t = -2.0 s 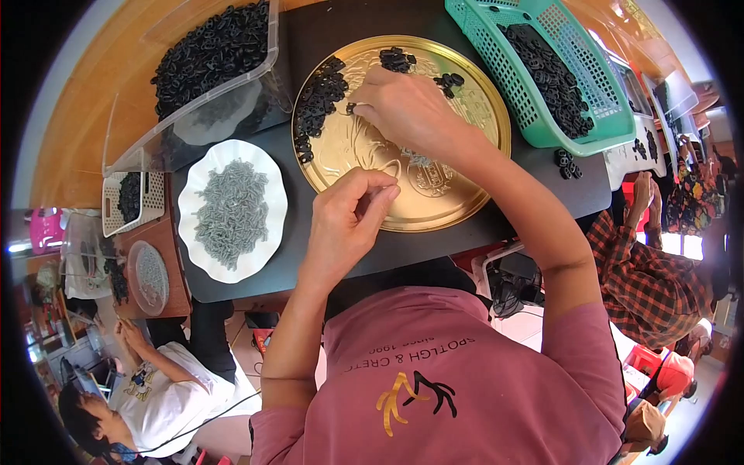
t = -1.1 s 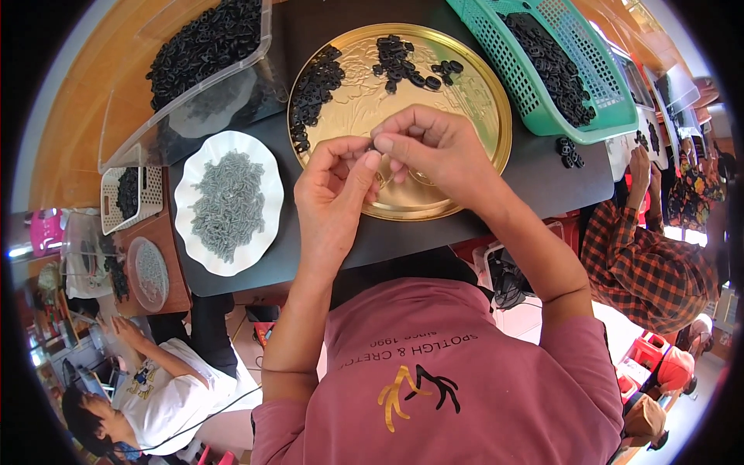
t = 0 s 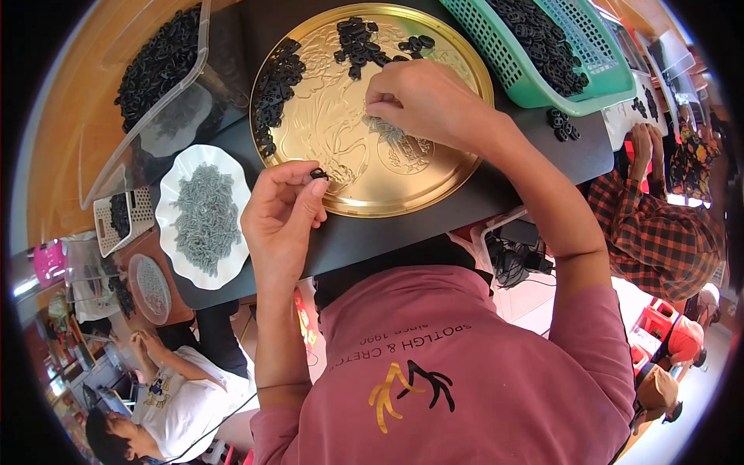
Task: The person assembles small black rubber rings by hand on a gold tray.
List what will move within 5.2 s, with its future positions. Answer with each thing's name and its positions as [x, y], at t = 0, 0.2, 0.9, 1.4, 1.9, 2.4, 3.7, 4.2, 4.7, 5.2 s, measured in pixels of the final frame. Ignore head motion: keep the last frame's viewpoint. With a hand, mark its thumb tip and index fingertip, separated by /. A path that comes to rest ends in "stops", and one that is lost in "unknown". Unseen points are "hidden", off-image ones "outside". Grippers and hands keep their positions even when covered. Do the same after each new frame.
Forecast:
small black plastic ring insert: [319, 174] [319, 171] [331, 148] [344, 140] [348, 144] [346, 145] [361, 160] [355, 144] stops
left hand: [321, 186]/[317, 165] [321, 183]/[315, 165] [326, 154]/[331, 144] [341, 147]/[342, 141] [344, 153]/[344, 145] [345, 153]/[346, 150] [361, 164]/[364, 165] [349, 149]/[355, 150] stops
right hand: [381, 107]/[385, 100] [379, 107]/[385, 101] [376, 90]/[372, 88] [367, 132]/[362, 130] [366, 131]/[365, 129] [359, 140]/[361, 136] [382, 169]/[382, 155] [410, 77]/[409, 71] [403, 71]/[409, 63] [403, 76]/[403, 73]

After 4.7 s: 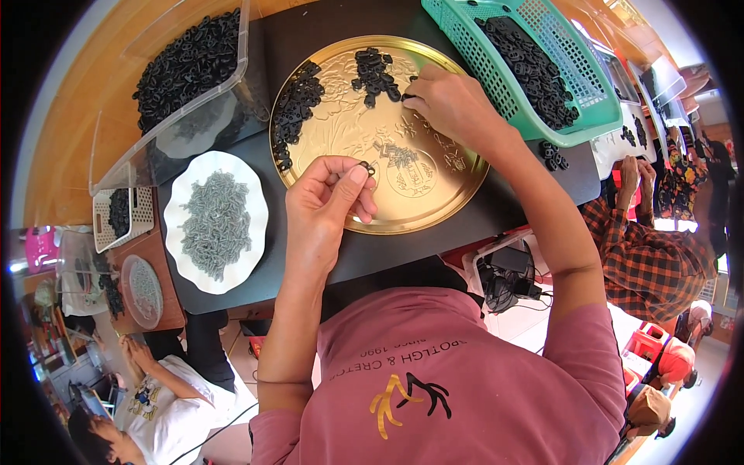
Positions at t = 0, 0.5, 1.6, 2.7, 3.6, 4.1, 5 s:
black oval cord-lock housing: [407, 98] [407, 103] [399, 146] [394, 157] [379, 161] [374, 162] [378, 186]
left hand: [360, 169]/[364, 171] [362, 172]/[366, 172] [358, 170]/[366, 162] [368, 173]/[372, 170] [365, 173]/[369, 170] [368, 173]/[375, 174] [389, 201]/[376, 188]
right hand: [412, 102]/[417, 95] [413, 107]/[413, 105] [406, 164]/[396, 136] [408, 162]/[397, 147] [393, 167]/[387, 151] [391, 169]/[384, 159] [393, 170]/[390, 174]

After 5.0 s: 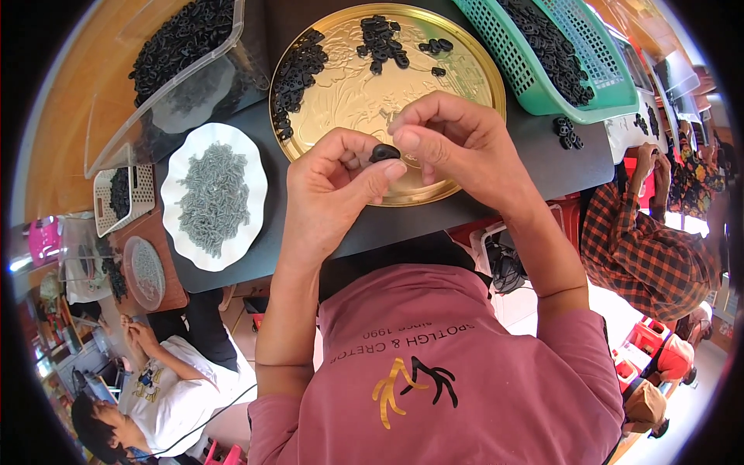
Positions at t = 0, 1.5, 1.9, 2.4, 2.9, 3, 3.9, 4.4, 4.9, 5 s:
black oval cord-lock housing: [385, 153] [382, 157] [373, 160] [374, 169] [361, 175] [360, 174] hidden hidden hidden hidden
small black plastic ring insert: [438, 71] [438, 71] [438, 71] [438, 71] [438, 71] [438, 71] [438, 71] [438, 71] [417, 96] [412, 102]
left hand: [396, 170]/[382, 156] [392, 167]/[378, 152] [391, 178]/[376, 146] [391, 186]/[377, 155] [382, 187]/[364, 163] [380, 186]/[362, 162] [376, 165]/[375, 152] [376, 164]/[374, 155] [373, 160]/[372, 152] [370, 160]/[372, 151]
right hand: [401, 135]/[398, 140] [396, 143]/[391, 140] [400, 138]/[396, 152] [392, 153]/[391, 176] [380, 162]/[383, 181] [380, 161]/[382, 180] [578, 36]/[575, 22] [441, 60]/[442, 56] [445, 71]/[449, 67] [442, 68]/[448, 63]

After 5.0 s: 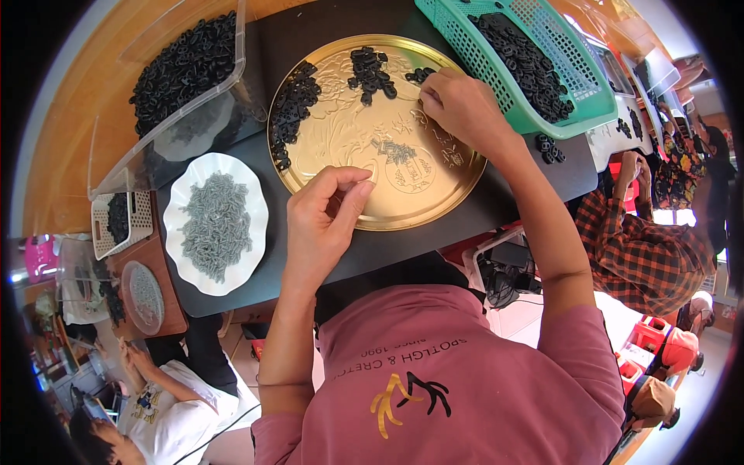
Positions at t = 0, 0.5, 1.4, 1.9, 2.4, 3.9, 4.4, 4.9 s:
small black plastic ring insert: [400, 133] [376, 166] [337, 179] [338, 178] [341, 166] [362, 175] [364, 175] [353, 165]
left hand: [363, 188]/[364, 180] [375, 177]/[372, 164] [337, 186]/[333, 176] [339, 185]/[335, 174] [335, 170]/[338, 165] [362, 176]/[361, 170] [364, 177]/[365, 172] [351, 168]/[355, 162]
right hand: [426, 97]/[432, 91] [391, 169]/[381, 164] [403, 134]/[406, 128] [390, 132]/[396, 127] [384, 146]/[384, 144] [387, 171]/[371, 147] [384, 171]/[368, 147] [373, 158]/[362, 141]

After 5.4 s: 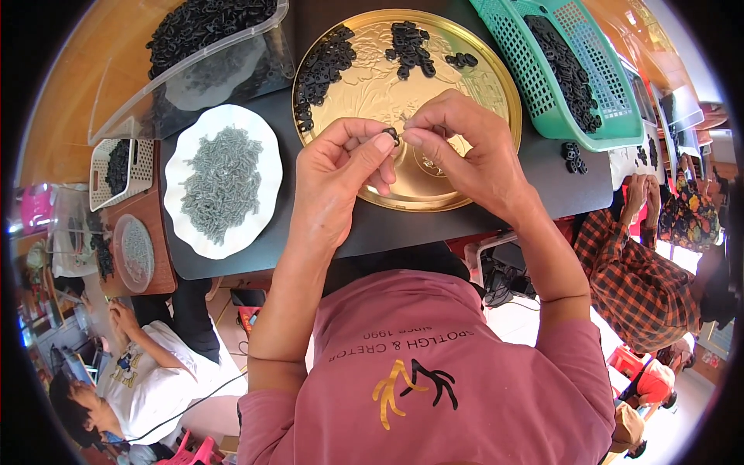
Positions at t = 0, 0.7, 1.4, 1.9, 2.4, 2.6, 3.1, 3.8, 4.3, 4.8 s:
small black plastic ring insert: [391, 136] [396, 144] [403, 144] [404, 132] [403, 141] [404, 140] [406, 138] [408, 127] [379, 119] [376, 119]
left hand: [386, 138]/[389, 133] [391, 147]/[392, 141] [400, 152]/[399, 145] [402, 138]/[400, 133] [401, 143]/[398, 139] unknown
right hand: [415, 141]/[419, 129] [416, 150]/[426, 134] [417, 151]/[422, 144] [420, 138]/[419, 138] [432, 141]/[436, 133] [425, 147]/[431, 139] [425, 134]/[431, 131] [413, 131]/[426, 127] [440, 62]/[445, 66] [432, 80]/[439, 68]

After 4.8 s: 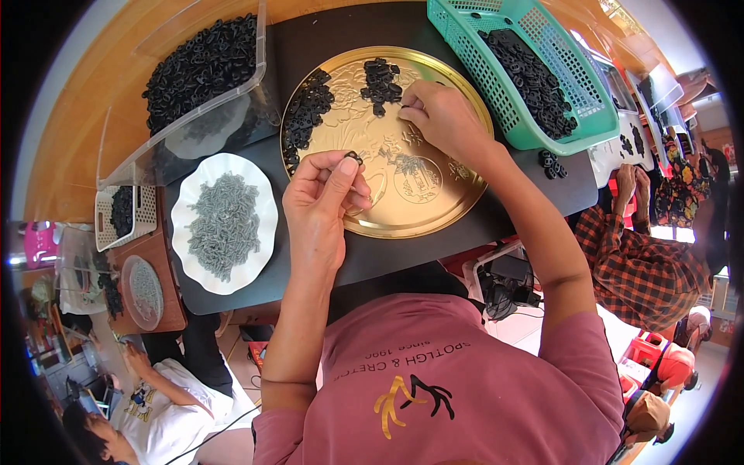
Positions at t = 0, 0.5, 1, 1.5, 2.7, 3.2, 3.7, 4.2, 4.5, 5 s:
small black plastic ring insert: [353, 158] [379, 174] [379, 171] [385, 168] [377, 172] hidden hidden hidden hidden hidden
black oval cord-lock housing: [402, 103] [399, 140] [404, 147] [402, 154] [381, 166] [392, 189] [383, 191] [383, 198] [384, 197] [510, 99]
left hand: [347, 164]/[349, 160] [377, 179]/[377, 167] [374, 177]/[375, 164] [378, 173]/[378, 165] [373, 178]/[372, 168] [403, 212]/[396, 175] [395, 205]/[388, 179] [395, 210]/[385, 184] [397, 208]/[386, 187] [399, 253]/[384, 242]
right hand: [405, 111]/[411, 99] [414, 142]/[400, 131] [418, 155]/[406, 139] [417, 162]/[403, 146] [396, 173]/[386, 158] [409, 179]/[401, 168] [399, 184]/[395, 205] [400, 185]/[394, 205] [401, 185]/[393, 203] [521, 110]/[510, 103]

